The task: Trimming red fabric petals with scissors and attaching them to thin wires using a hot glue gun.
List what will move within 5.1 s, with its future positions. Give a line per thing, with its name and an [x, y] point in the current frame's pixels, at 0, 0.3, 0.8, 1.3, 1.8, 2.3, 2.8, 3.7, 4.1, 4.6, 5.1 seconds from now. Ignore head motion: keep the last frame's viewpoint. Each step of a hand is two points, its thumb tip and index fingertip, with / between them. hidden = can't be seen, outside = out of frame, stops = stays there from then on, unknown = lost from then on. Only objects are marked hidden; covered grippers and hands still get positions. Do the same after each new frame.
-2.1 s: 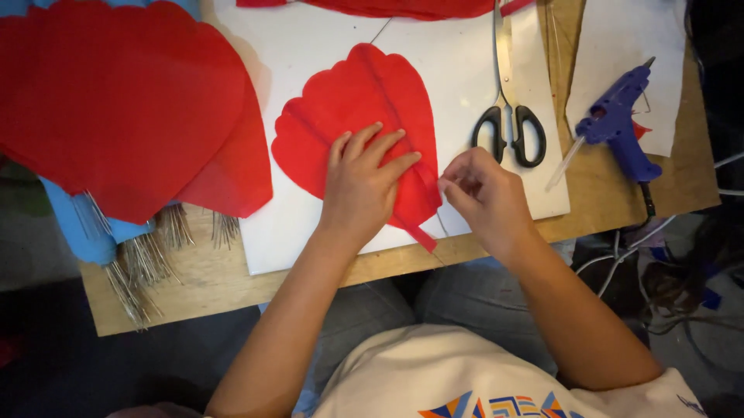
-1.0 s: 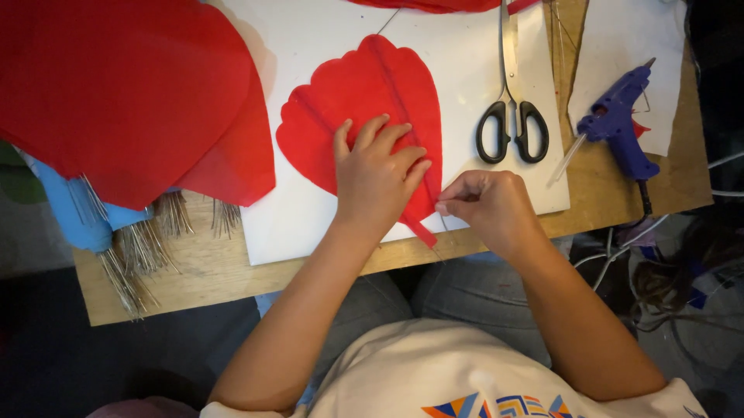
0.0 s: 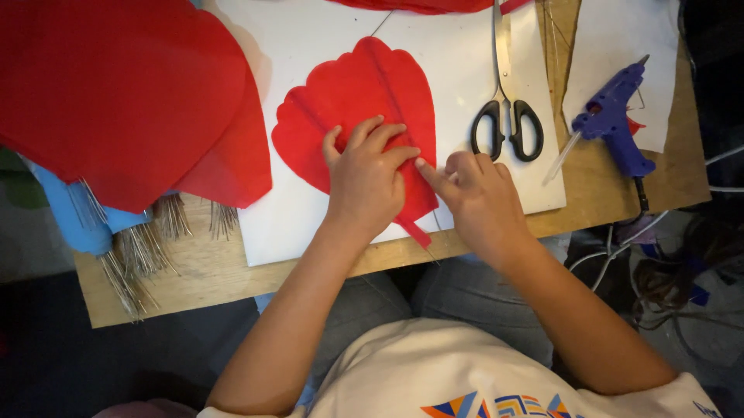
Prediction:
red fabric petal with wire ribs: [359, 127] [360, 126] [365, 131] [364, 211] [450, 376] [471, 306] [466, 252] [474, 217] [471, 224] stops
black-handled scissors: [503, 92] [503, 92] [503, 92] [503, 92] [497, 125] [544, 270] [529, 216] [539, 230] [540, 249] [531, 246] [528, 243]
left hand: [390, 170]/[416, 157] [389, 168]/[416, 157] [434, 213]/[434, 147] [407, 274]/[441, 237] [438, 297]/[436, 315] [482, 258]/[473, 242] [472, 201]/[468, 187] [485, 149]/[476, 148] [481, 161]/[472, 155] [487, 166]/[474, 159] [485, 167]/[473, 159]
right hand: [442, 184]/[426, 164] [445, 205]/[428, 183] [432, 247]/[446, 177] [530, 170]/[538, 148] [513, 182]/[534, 157] [524, 326]/[507, 263] [521, 251]/[508, 219] [524, 266]/[502, 255] [524, 279]/[500, 260] [511, 281]/[497, 275] [512, 276]/[508, 283]

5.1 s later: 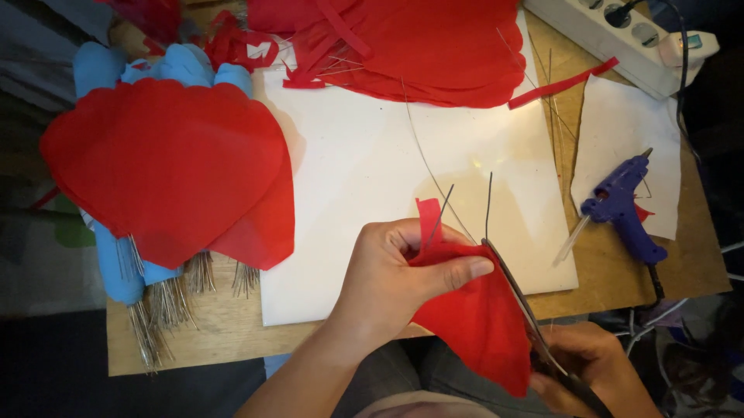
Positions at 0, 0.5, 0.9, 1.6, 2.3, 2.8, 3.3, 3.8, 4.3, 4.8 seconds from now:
red fabric petal with wire ribs: [474, 317] [479, 317] [475, 323] [481, 324] [478, 322] [477, 324] [472, 335] [480, 350] [491, 366] [498, 369]
black-handled scissors: [536, 331] [539, 337] [536, 334] [539, 330] [536, 336] [534, 334] [534, 342] [567, 335] [545, 351] [547, 339]
left hand: [488, 268]/[479, 257] [488, 264]/[478, 258] [483, 260]/[475, 254] [487, 263]/[476, 255] [483, 259]/[473, 253] [484, 258]/[476, 249] [482, 264]/[476, 251] [478, 274]/[476, 261] [499, 291]/[499, 278] [513, 296]/[512, 284]
right hand: [520, 366]/[516, 371] [523, 369]/[516, 369] [519, 372]/[507, 342] [521, 364]/[511, 344] [521, 371]/[521, 362] [517, 365]/[506, 345] [515, 369]/[503, 348] [557, 379]/[530, 332] [519, 369]/[488, 305] [520, 358]/[499, 315]

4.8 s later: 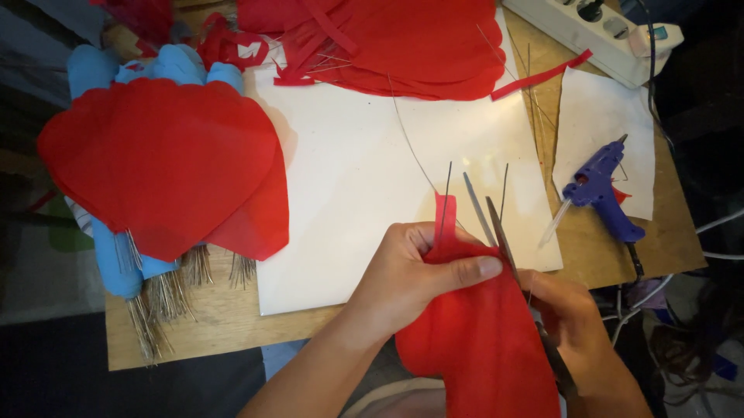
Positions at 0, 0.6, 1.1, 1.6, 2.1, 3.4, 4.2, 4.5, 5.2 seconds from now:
red fabric petal with wire ribs: [482, 332] [479, 332] [497, 339] [495, 344] [502, 349] [497, 363] [494, 327] [479, 341] [444, 358]
black-handled scissors: [527, 302] [608, 250] [629, 198] [609, 208] [709, 190] [570, 368] [690, 282] [701, 296] [726, 290]
left hand: [493, 263]/[494, 255] [490, 259]/[489, 248] [513, 270]/[513, 262] [515, 267]/[512, 259] [518, 271]/[512, 266] [505, 317]/[501, 302] [508, 344]/[506, 327] [495, 342]/[488, 328] [483, 333]/[474, 328]
right hand: [504, 323]/[485, 288] [558, 313]/[547, 259] [536, 256]/[570, 206] [527, 263]/[557, 211] [691, 167]/[699, 152] [595, 413]/[552, 397] [568, 321]/[613, 279] [573, 325]/[621, 288] [608, 299]/[666, 266]

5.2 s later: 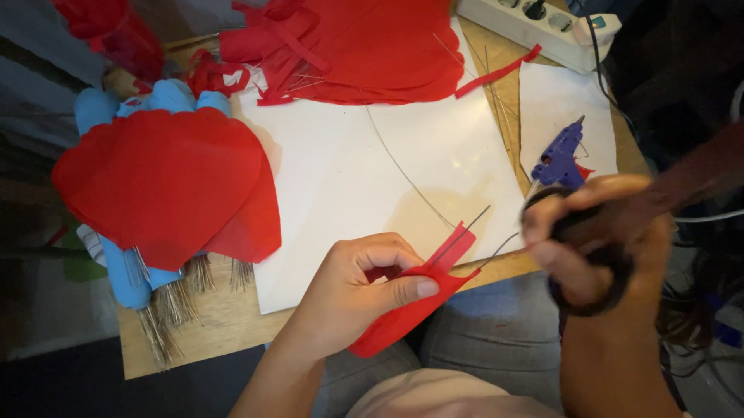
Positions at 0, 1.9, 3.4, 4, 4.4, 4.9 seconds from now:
red fabric petal with wire ribs: [407, 310] [323, 399] [370, 362] [400, 362] [390, 368] [386, 358]
black-handled scissors: [622, 217] hidden [494, 361] [482, 359] [466, 356] [456, 350]
left hand: [436, 283]/[432, 284] [369, 357]/[379, 284] [372, 351]/[365, 333] [397, 355]/[395, 335] [403, 342]/[400, 323] [404, 343]/[403, 324]

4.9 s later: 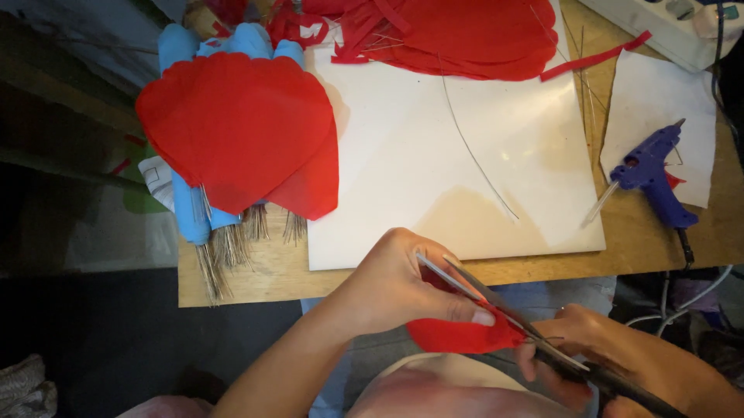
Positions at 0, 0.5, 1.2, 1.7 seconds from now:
red fabric petal with wire ribs: [465, 331] [464, 329] [440, 263] [520, 275]
black-handled scissors: [535, 337] [529, 333] [708, 210] [638, 212]
left hand: [489, 319]/[485, 300] [490, 316]/[476, 302] [514, 231]/[516, 127] [556, 259]/[537, 242]
right hand: [595, 390]/[525, 385] [580, 375]/[536, 375] [582, 205]/[659, 173] [550, 259]/[565, 230]

